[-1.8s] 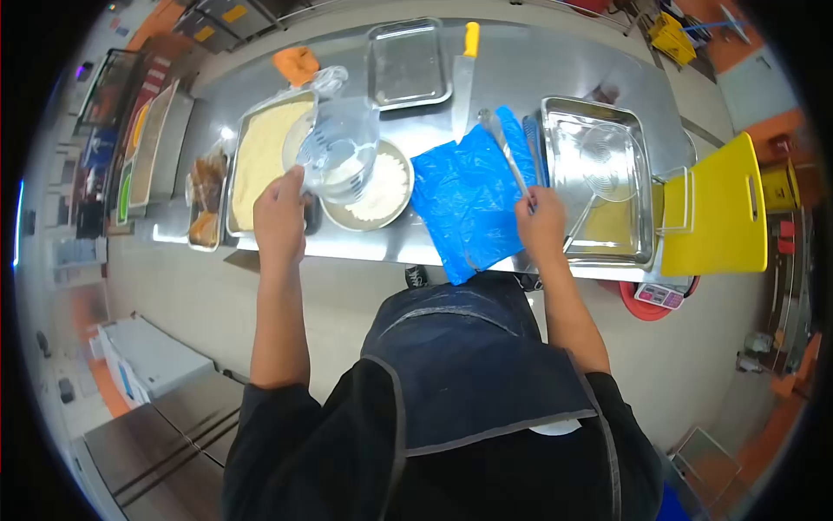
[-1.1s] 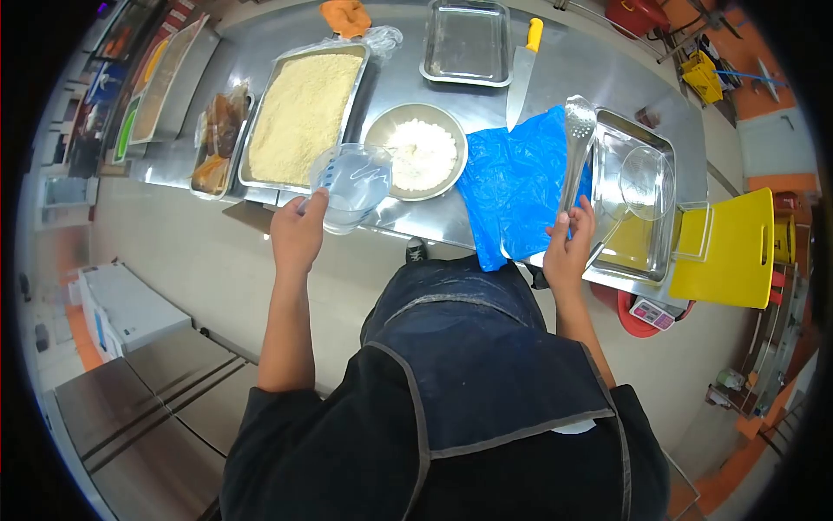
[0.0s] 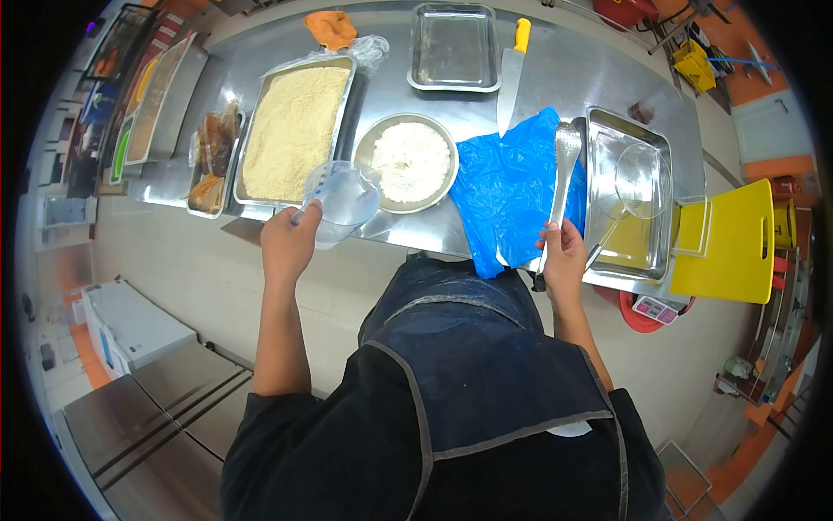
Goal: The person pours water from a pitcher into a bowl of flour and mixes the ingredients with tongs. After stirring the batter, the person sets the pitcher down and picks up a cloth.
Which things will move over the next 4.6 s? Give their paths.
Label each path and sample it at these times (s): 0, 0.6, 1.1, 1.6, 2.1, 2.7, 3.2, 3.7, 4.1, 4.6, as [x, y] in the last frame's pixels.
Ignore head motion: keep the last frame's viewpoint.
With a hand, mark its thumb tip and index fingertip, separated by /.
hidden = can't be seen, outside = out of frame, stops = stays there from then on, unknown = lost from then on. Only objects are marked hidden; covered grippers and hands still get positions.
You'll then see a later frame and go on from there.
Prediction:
clear plastic measuring pitcher: [341, 201] [335, 201] [327, 201] [326, 201] [328, 201] [329, 202] [332, 203] [333, 204] [353, 221] [338, 212]
metal tongs: [561, 189] [442, 182] [425, 187] [422, 190] [428, 188] [424, 192] [432, 177] [432, 189] [445, 180] [448, 162]
left hand: [315, 204]/[307, 223] [309, 208]/[310, 222] [306, 218]/[313, 229] [307, 221]/[316, 235] [312, 225]/[321, 235] [315, 227]/[322, 242] [321, 229]/[327, 242] [322, 230]/[329, 245] [335, 243]/[340, 257] [322, 240]/[332, 249]
right hand: [553, 223]/[550, 219] [476, 217]/[477, 215] [444, 196]/[452, 214] [443, 196]/[453, 215] [446, 197]/[454, 214] [446, 196]/[453, 213] [452, 193]/[457, 208] [452, 195]/[464, 211] [466, 192]/[476, 205] [474, 182]/[477, 179]

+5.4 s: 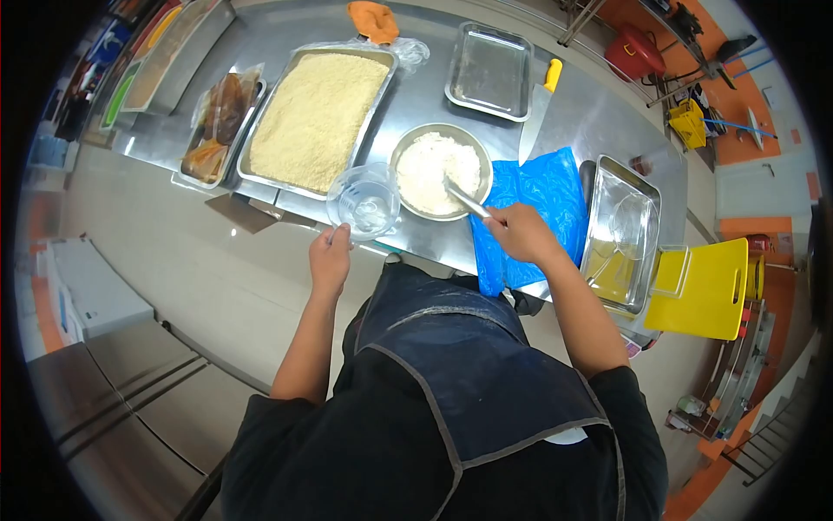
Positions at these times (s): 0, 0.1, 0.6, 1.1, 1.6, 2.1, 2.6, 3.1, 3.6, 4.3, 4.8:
clear plastic measuring pitcher: [363, 201] [363, 203] [363, 202] [363, 202] [363, 200] [364, 195] [371, 195] [369, 196] [369, 196] [382, 169] [390, 142]
metal tongs: [470, 203] [466, 205] [483, 186] [487, 180] [486, 186] [470, 205] [484, 196] [482, 190] [480, 196] [504, 218] [507, 182]
round metal bowl of flour batter: [441, 172] [441, 172] [441, 172] [441, 172] [441, 172] [441, 172] [441, 172] [441, 172] [441, 172] [467, 187] [470, 186]
left hand: [342, 228]/[349, 235] [343, 228]/[349, 236] [342, 228]/[349, 239] [343, 224]/[348, 235] [345, 221]/[348, 239] [345, 222]/[345, 231] [346, 201]/[331, 216] [349, 199]/[328, 205] [348, 196]/[327, 205] [356, 176]/[360, 192] [413, 219]/[402, 217]
right hand: [490, 221]/[488, 220] [489, 220]/[487, 220] [502, 209]/[502, 210] [505, 204]/[512, 211] [508, 205]/[511, 214] [497, 218]/[500, 231] [505, 211]/[511, 221] [501, 214]/[506, 222] [500, 218]/[504, 226] [527, 243]/[530, 242] [553, 221]/[542, 200]

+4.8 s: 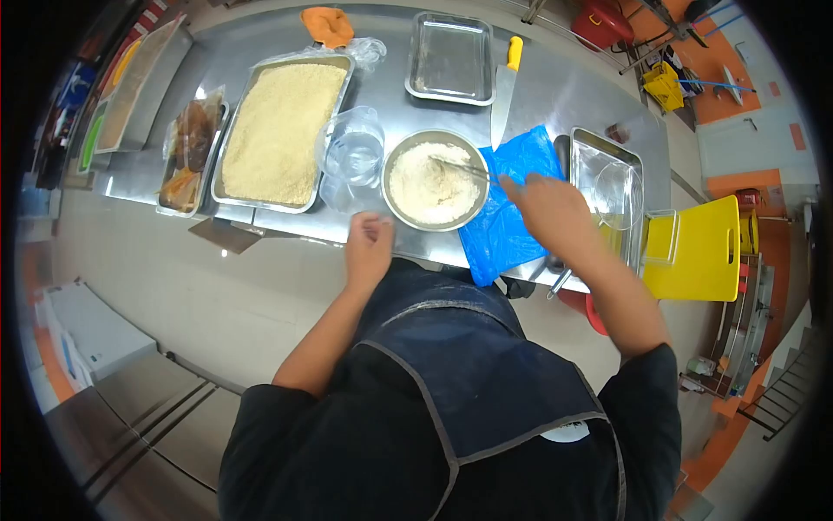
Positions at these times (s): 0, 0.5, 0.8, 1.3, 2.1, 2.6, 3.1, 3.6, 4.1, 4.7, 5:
metal tongs: [474, 171] [484, 167] [499, 194] [494, 210] [479, 229] [473, 233] [471, 235] [466, 211] [466, 209] [474, 214] [486, 201]
left hand: [386, 220]/[376, 220] [400, 205]/[399, 210] [417, 217]/[418, 223] [405, 216]/[406, 223] [392, 203]/[394, 207] [396, 210]/[395, 213] [388, 207]/[390, 209] [401, 209]/[399, 210] [402, 208]/[400, 209] [405, 218]/[402, 220] [410, 221]/[408, 224]
right hand: [527, 203]/[513, 184] [532, 185]/[531, 187] [527, 206]/[538, 214] [518, 211]/[524, 225] [489, 227]/[496, 248] [484, 231]/[488, 251] [486, 237]/[487, 257] [481, 227]/[484, 228] [486, 229]/[482, 233] [491, 232]/[493, 231] [498, 227]/[501, 228]

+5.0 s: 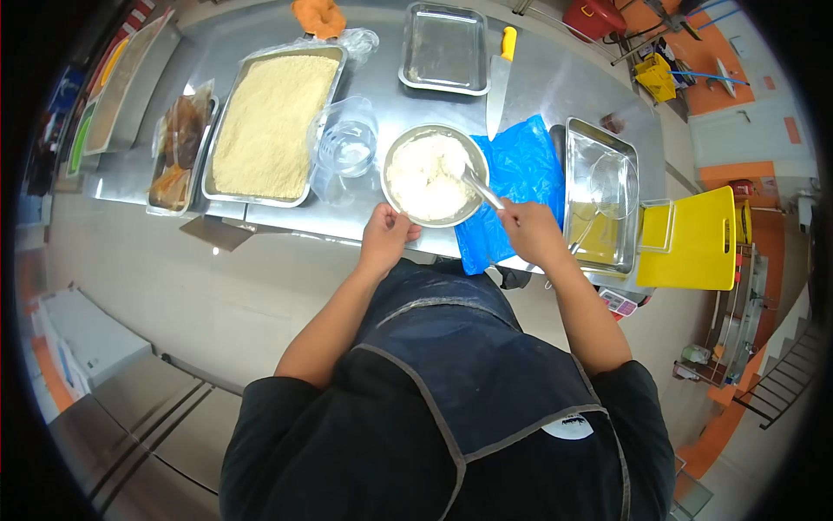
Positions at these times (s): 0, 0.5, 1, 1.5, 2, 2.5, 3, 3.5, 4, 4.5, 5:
metal tongs: [484, 190] [471, 205] [472, 206] [464, 182] [456, 195] [465, 205] [472, 192] [475, 210] [455, 219] [450, 218] [447, 213]
left hand: [407, 212]/[405, 215] [391, 197]/[391, 199] [399, 203]/[394, 202] [392, 198]/[382, 181] [394, 200]/[385, 183] [397, 202]/[387, 186] [406, 214]/[401, 208] [412, 215]/[406, 210] [425, 219]/[419, 212] [390, 188]/[389, 188] [400, 191]/[397, 192]
right hand: [497, 217]/[500, 218] [487, 225]/[487, 218] [489, 227]/[485, 215] [492, 207]/[489, 189] [497, 221]/[482, 202] [491, 229]/[484, 210] [497, 225]/[496, 204] [510, 242]/[505, 218] [492, 252]/[482, 227] [492, 255]/[479, 232] [476, 245]/[472, 224]

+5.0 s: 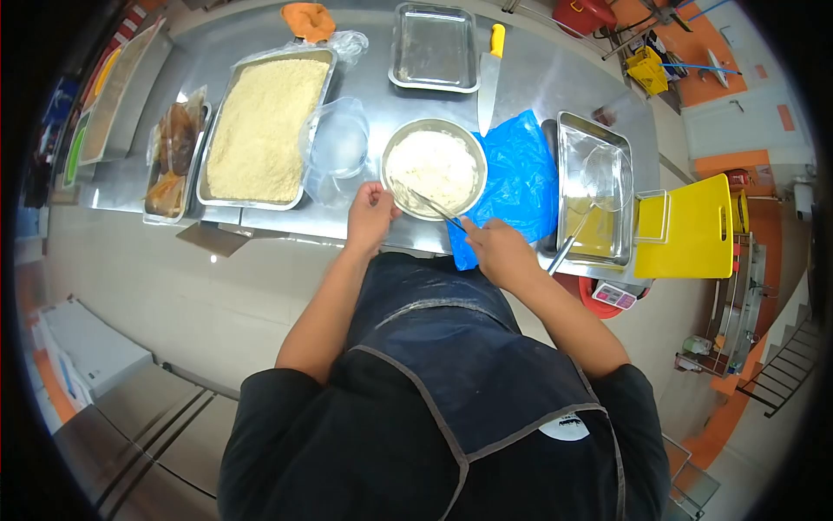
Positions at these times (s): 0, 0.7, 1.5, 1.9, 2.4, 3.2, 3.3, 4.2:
metal tongs: [440, 210] [441, 201] [463, 185] [475, 178] [450, 189] [466, 205] [474, 205] [472, 211]
right hand: [470, 241]/[466, 220] [472, 229]/[467, 210] [488, 205]/[483, 211] [488, 202]/[483, 204] [470, 204]/[466, 199] [477, 202]/[483, 225] [486, 199]/[494, 223] [494, 238]/[493, 221]

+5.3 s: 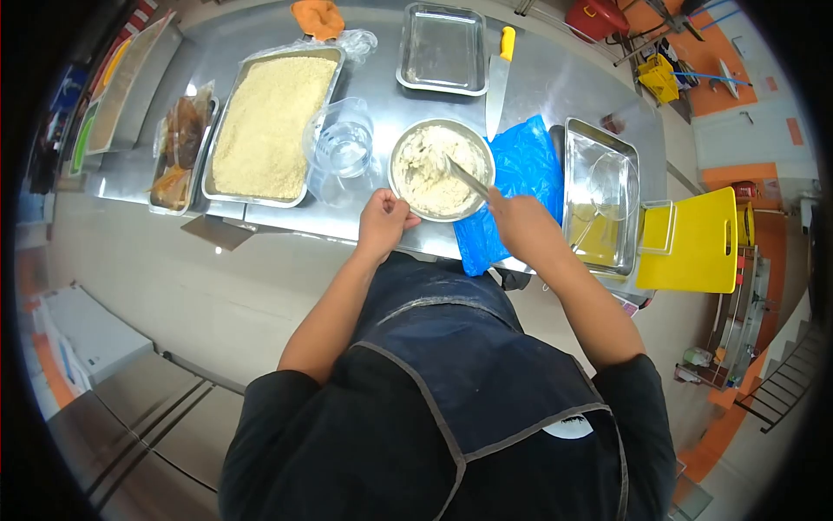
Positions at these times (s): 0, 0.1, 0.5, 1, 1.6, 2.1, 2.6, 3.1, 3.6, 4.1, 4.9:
metal tongs: [471, 181] [468, 209] [463, 193] [475, 218] [462, 191] [471, 217] [461, 212] [465, 181] [467, 183] [471, 200] [465, 206]
round metal bowl of flour batter: [441, 171] [442, 168] [441, 170] [440, 171] [439, 170] [440, 172] [440, 171] [439, 174] [441, 176] [440, 177] [439, 189]
left hand: [406, 202]/[403, 205] [408, 201]/[405, 203] [415, 205]/[410, 207] [415, 209]/[414, 205] [418, 210]/[416, 205] [423, 211]/[421, 210] [419, 210]/[417, 207] [411, 211]/[409, 210] [416, 208]/[413, 209] [412, 211]/[409, 208] [403, 215]/[399, 214]
right hand: [495, 214]/[495, 197] [492, 235]/[492, 218] [482, 212]/[481, 224] [488, 221]/[490, 239] [483, 201]/[483, 221] [486, 217]/[489, 236] [482, 232]/[483, 229] [488, 210]/[485, 201] [493, 206]/[488, 208] [496, 211]/[496, 225] [503, 218]/[497, 212]

